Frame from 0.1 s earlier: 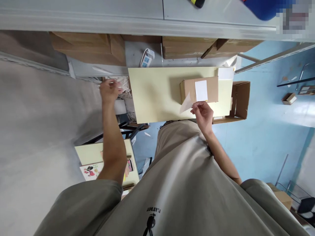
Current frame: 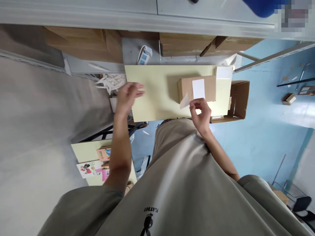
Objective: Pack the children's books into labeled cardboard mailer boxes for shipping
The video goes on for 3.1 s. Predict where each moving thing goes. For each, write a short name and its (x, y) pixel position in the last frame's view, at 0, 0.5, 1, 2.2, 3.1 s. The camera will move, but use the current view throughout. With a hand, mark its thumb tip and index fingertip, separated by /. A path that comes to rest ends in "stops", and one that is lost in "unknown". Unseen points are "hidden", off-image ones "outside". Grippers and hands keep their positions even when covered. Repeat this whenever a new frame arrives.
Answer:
white shipping label with yellow corner: (185, 101) (195, 91) (205, 97) (198, 87) (194, 88)
left hand: (137, 80)/(136, 87) (192, 94)/(185, 97) (204, 99)/(195, 101) (192, 93)/(191, 94) (188, 94)/(189, 95)
right hand: (191, 103)/(190, 105) (192, 110)/(190, 110) (211, 97)/(206, 102) (200, 85)/(203, 87) (198, 86)/(199, 89)

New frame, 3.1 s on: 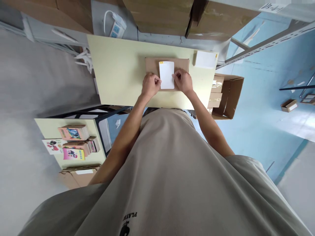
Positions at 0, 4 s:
small sealed cardboard mailer box: (167, 74) (212, 112)
left hand: (159, 81)/(160, 83) (204, 116)/(203, 114)
right hand: (171, 73)/(174, 77) (214, 113)/(214, 111)

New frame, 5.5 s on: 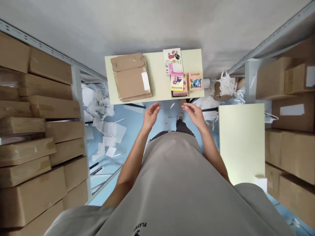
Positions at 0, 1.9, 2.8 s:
stack of flat cardboard mailers: (131, 77) (128, 80) (123, 77)
right hand: (185, 105)/(181, 104) (141, 85)/(145, 83) (190, 82)/(188, 82)

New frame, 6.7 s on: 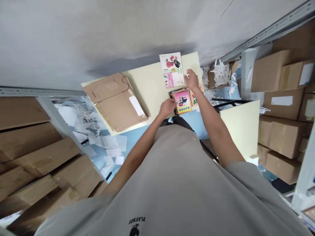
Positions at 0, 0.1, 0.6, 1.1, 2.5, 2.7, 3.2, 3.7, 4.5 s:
small yellow and pink children's book: (183, 102) (182, 101) (189, 102) (250, 134) (295, 166) (292, 165) (297, 166) (295, 165) (291, 168)
left hand: (176, 103)/(174, 103) (178, 104)/(175, 105) (182, 103)/(179, 101) (239, 131)/(229, 127) (289, 159)/(273, 149) (289, 160)/(274, 150) (296, 165)/(280, 156) (291, 163)/(279, 153) (286, 161)/(279, 154)
right hand: (180, 73)/(183, 74) (183, 82)/(187, 82) (191, 104)/(192, 102) (252, 135)/(255, 124) (295, 171)/(278, 158) (290, 166)/(276, 156) (287, 163)/(278, 154) (288, 167)/(278, 157) (283, 167)/(281, 164)

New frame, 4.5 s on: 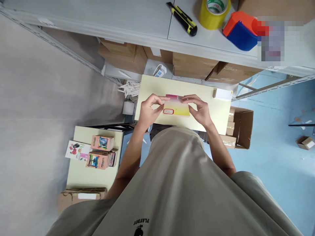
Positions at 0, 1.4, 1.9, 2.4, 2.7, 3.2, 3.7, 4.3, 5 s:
small yellow and pink children's book: (176, 106) (185, 102) (174, 99) (158, 97) (154, 89) stops
white foam wrapping sheet: hidden hidden hidden hidden hidden (149, 106) (149, 106) (150, 104) (140, 108)
left hand: (169, 103)/(161, 105) (184, 113)/(189, 111) (168, 99)/(166, 97) (154, 99)/(153, 97) (151, 92)/(150, 91) (127, 108)/(128, 105) (142, 109)/(142, 109) (154, 110)/(155, 109) (143, 110)/(142, 111)
right hand: (184, 105)/(181, 104) (179, 104)/(175, 102) (181, 103)/(178, 102) (162, 97)/(165, 98) (158, 92)/(160, 93) (136, 86)/(137, 87) (143, 103)/(145, 102) (149, 105)/(151, 105) (141, 103)/(143, 102)

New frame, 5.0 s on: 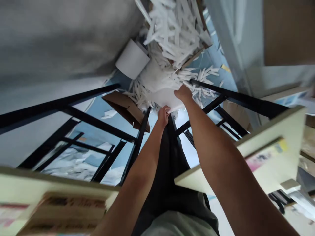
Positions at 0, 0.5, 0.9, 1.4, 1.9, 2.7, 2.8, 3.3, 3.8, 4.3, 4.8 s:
small yellow and pink children's book: (263, 155) (263, 155) (263, 155) (263, 155) (263, 155) (263, 155) (263, 155) (263, 155) (263, 155) (256, 146) (292, 196)
white foam wrapping sheet: (168, 97) (170, 115) hidden hidden outside (232, 169) (231, 169) (233, 168) (239, 174) (233, 169) (249, 186)
left hand: (171, 106)/(168, 107) (175, 141)/(173, 133) unknown
right hand: (175, 92)/(179, 89) (188, 108)/(190, 90) unknown

